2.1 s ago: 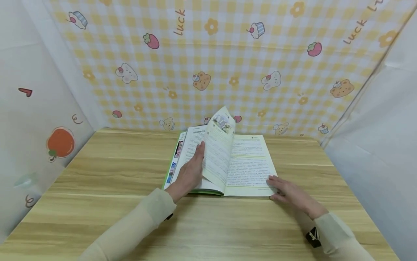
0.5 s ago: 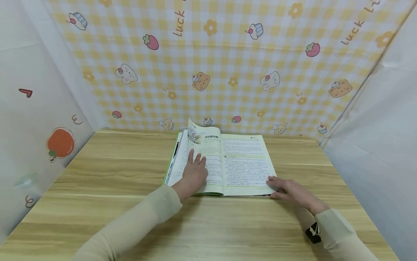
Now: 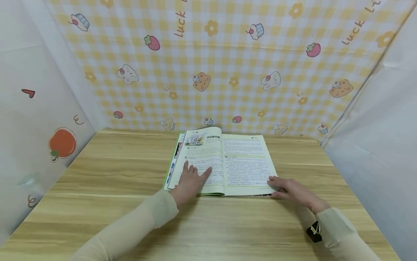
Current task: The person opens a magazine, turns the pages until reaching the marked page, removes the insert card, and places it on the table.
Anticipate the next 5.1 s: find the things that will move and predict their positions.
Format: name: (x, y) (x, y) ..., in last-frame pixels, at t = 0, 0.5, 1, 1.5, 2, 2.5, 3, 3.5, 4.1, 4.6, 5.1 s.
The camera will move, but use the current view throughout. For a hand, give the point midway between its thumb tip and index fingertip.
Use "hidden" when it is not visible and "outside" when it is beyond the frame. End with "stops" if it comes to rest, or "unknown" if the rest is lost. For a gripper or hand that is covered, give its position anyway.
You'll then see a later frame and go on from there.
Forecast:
left hand: (200, 177) (200, 178) (211, 176) (231, 181) (241, 177) (242, 171) (237, 166) (211, 154) (194, 156) (194, 175) (190, 181)
right hand: (268, 190) (270, 188) (271, 178) (263, 167) (262, 167) (260, 166) (256, 164) (267, 180) (271, 191) (270, 191) (273, 189)

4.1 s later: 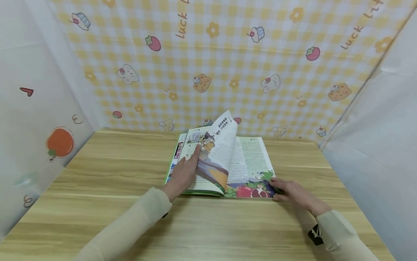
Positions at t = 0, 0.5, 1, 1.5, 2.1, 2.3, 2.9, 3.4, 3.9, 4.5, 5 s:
left hand: (194, 156) (194, 176) (189, 182) (203, 175) (241, 179) (243, 171) (224, 155) (201, 148) (197, 171) (194, 178) (197, 180)
right hand: (270, 192) (269, 192) (272, 190) (273, 181) (264, 167) (258, 164) (257, 166) (266, 190) (267, 192) (268, 192) (272, 191)

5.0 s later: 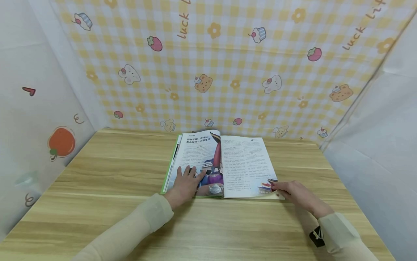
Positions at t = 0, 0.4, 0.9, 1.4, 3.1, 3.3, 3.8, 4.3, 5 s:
left hand: (198, 180) (208, 179) (215, 177) (241, 181) unknown
right hand: (273, 192) (274, 185) (272, 173) (261, 164) (266, 187) (268, 193) stops

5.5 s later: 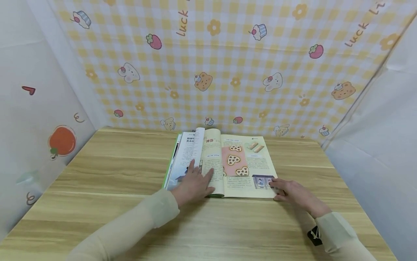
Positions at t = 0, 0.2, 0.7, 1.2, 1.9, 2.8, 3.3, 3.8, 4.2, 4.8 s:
left hand: (210, 181) (213, 182) (216, 183) (214, 184) (223, 184) (219, 183) unknown
right hand: (270, 193) (270, 193) (269, 193) (264, 180) (247, 161) (242, 165) stops

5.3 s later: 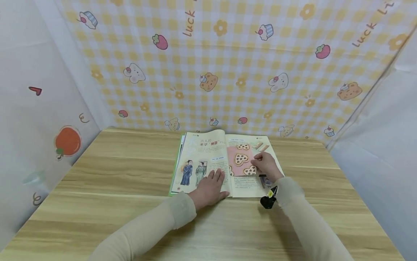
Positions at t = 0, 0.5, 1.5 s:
pink patterned card: (242, 160) (262, 153) (292, 156)
right hand: (251, 161) (271, 155) (304, 159)

